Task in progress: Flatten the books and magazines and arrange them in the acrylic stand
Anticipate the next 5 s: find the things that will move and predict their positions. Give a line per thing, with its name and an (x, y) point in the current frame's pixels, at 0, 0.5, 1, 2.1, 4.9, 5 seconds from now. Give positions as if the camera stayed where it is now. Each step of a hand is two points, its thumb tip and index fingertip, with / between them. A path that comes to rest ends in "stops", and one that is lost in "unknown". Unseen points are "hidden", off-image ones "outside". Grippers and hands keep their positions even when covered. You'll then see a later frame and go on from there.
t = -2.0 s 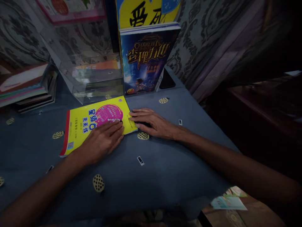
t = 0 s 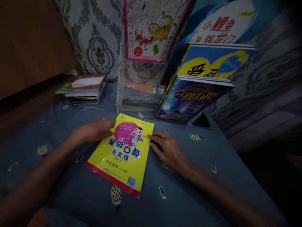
yellow math workbook: (124, 150) (124, 144) (126, 142) (126, 145) (122, 147) (123, 147)
left hand: (112, 132)/(112, 131) (116, 126)/(115, 127) (139, 180)/(151, 169) (129, 159)/(136, 154) unknown
right hand: (150, 142)/(144, 138) (145, 137)/(142, 131) (146, 138)/(141, 130) (154, 196)/(142, 188) (139, 179)/(141, 136) (141, 170)/(144, 131)

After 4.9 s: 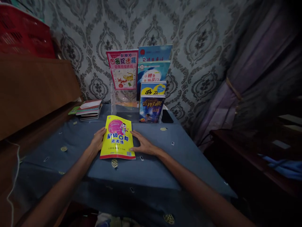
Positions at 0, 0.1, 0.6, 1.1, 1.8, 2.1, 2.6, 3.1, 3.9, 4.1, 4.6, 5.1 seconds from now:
yellow math workbook: (118, 137) (118, 138) (121, 142) (121, 144) (120, 141) (119, 137) (126, 128) (126, 139) stops
right hand: (128, 151)/(129, 131) (129, 146)/(131, 129) (133, 138)/(134, 130) (134, 137)/(133, 132) (136, 138)/(132, 130) (136, 135)/(133, 132) (139, 119)/(142, 120) (138, 129)/(140, 123) (141, 131)/(140, 123) (140, 132)/(140, 124) (129, 138)/(129, 130) (131, 137)/(131, 129)

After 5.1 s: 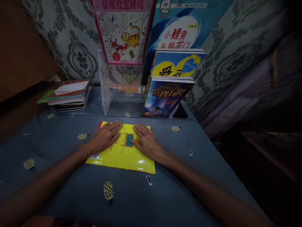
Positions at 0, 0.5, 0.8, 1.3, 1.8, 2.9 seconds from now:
yellow math workbook: (123, 145) (125, 158) (123, 177) (123, 185) (123, 181) outside
left hand: (119, 134)/(123, 125) (120, 137)/(119, 130) (122, 167)/(126, 148) (105, 211)/(123, 193) (91, 174)/(102, 176) unknown
right hand: (131, 140)/(130, 128) (136, 157)/(137, 141) (140, 194)/(143, 168) (153, 218)/(145, 202) (163, 226)/(145, 199) outside

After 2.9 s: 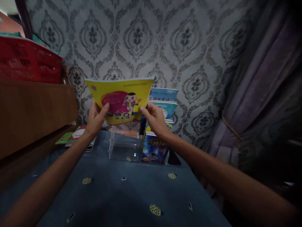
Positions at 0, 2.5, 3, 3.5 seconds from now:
yellow math workbook: (121, 102) (124, 93) (126, 93) (128, 93)
right hand: (139, 106)/(141, 112) (140, 97)/(137, 96) unknown

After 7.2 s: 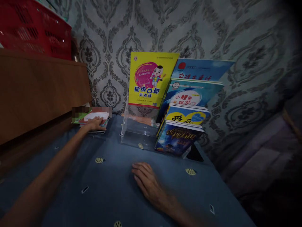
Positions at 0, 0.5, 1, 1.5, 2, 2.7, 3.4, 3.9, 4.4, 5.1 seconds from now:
reddish-brown and white booklet: (96, 117) (95, 122) (94, 152) (115, 192) (141, 201) (141, 191) (145, 188) stops
left hand: (106, 129)/(103, 118) (99, 128)/(101, 125) (98, 160)/(100, 159) (111, 219)/(123, 203) (148, 219)/(141, 216) (138, 161)/(138, 155) (136, 158)/(137, 154) (150, 162)/(155, 158) (149, 162)/(154, 157) (132, 157)/(131, 155)
right hand: (136, 175)/(130, 173) (137, 177)/(132, 177) (137, 178)/(131, 175) (138, 177)/(131, 175) (133, 187)/(128, 181) (150, 173)/(145, 163) (156, 170)/(151, 160) stops

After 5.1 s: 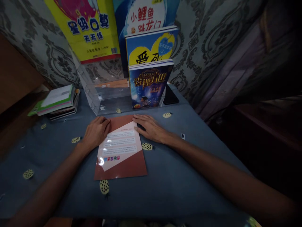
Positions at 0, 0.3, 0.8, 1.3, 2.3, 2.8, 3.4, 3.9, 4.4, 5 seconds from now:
reddish-brown and white booklet: (120, 144) (119, 145) (119, 145) (119, 145) (113, 149) (112, 148) (111, 148) stops
left hand: (109, 124)/(110, 123) (120, 124)/(123, 122) (132, 123)/(137, 119) (133, 123)/(137, 118) (135, 133)/(136, 132) (134, 133)/(127, 126) (133, 131)/(128, 132) (130, 131)/(126, 133) (132, 135)/(127, 133) (130, 132)/(127, 135)
right hand: (135, 128)/(130, 119) (137, 125)/(131, 118) (140, 123)/(131, 114) (140, 122)/(131, 114) (141, 123)/(132, 117) (142, 123)/(132, 116) (144, 122)/(132, 115) (142, 122)/(132, 116) (143, 122)/(131, 116) (141, 125)/(129, 121)

